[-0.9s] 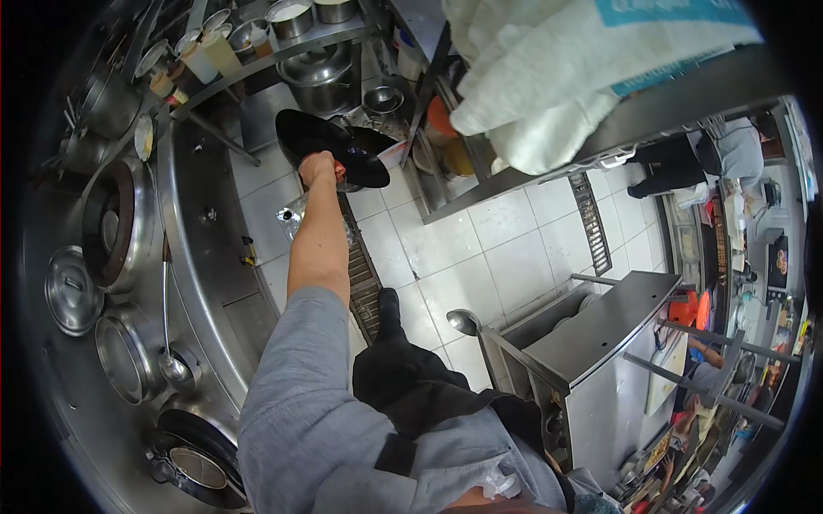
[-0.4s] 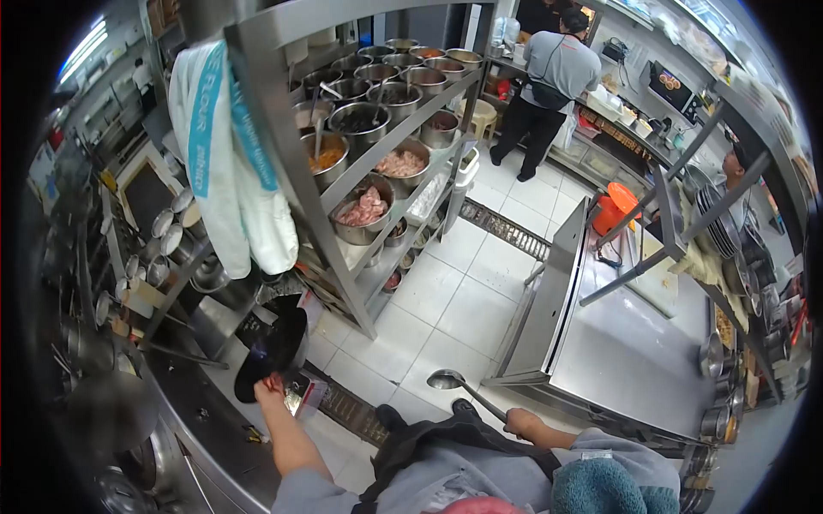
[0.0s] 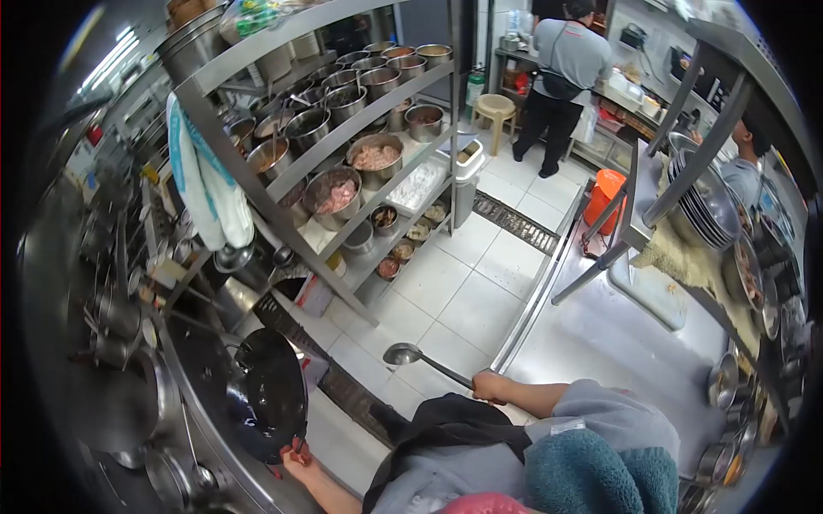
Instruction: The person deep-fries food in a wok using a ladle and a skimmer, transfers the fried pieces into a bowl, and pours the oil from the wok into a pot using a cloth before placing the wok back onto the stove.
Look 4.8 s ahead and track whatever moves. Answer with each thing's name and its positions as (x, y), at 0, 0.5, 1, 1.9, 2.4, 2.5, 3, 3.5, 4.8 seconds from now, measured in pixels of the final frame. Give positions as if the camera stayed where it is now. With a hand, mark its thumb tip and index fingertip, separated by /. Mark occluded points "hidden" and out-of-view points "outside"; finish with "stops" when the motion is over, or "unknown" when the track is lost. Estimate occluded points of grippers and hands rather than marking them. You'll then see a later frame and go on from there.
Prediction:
black wok: (266, 394) outside hidden hidden hidden hidden hidden hidden hidden
long steel ladle with wooden grip: (433, 365) (440, 416) (458, 507) outside outside hidden hidden hidden hidden
small red-orange cloth: (294, 450) outside hidden hidden outside outside outside stops
left hand: (286, 447)/(285, 446) outside unknown
right hand: (477, 395)/(482, 396) (480, 420)/(486, 419) (492, 492)/(494, 491) outside outside outside unknown

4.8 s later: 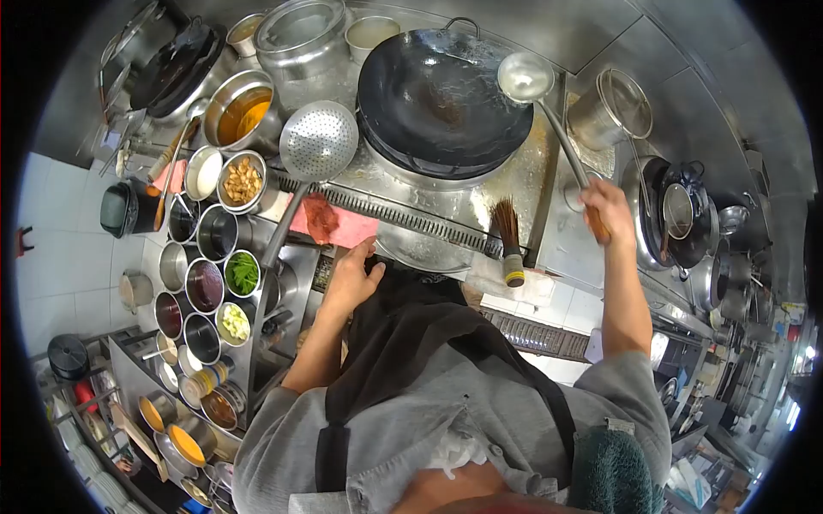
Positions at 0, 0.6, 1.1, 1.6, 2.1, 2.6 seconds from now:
long steel ladle with wooden grip: (561, 139) (453, 128) (328, 18) (285, 37) (357, 10) (497, 97)
perforated steel skimmer: (309, 171) (309, 171) (305, 173) (299, 168) (341, 101) (422, 89)
left hand: (380, 267)/(371, 239) (333, 254)/(318, 232) (274, 234)/(272, 237) (274, 226)/(280, 218) (308, 169)/(310, 169) (424, 125)/(426, 127)
right hand: (585, 194)/(583, 183) (515, 214)/(514, 187) (374, 54)/(378, 41) (305, 39)/(307, 41) (387, 28)/(391, 28) (529, 182)/(531, 152)

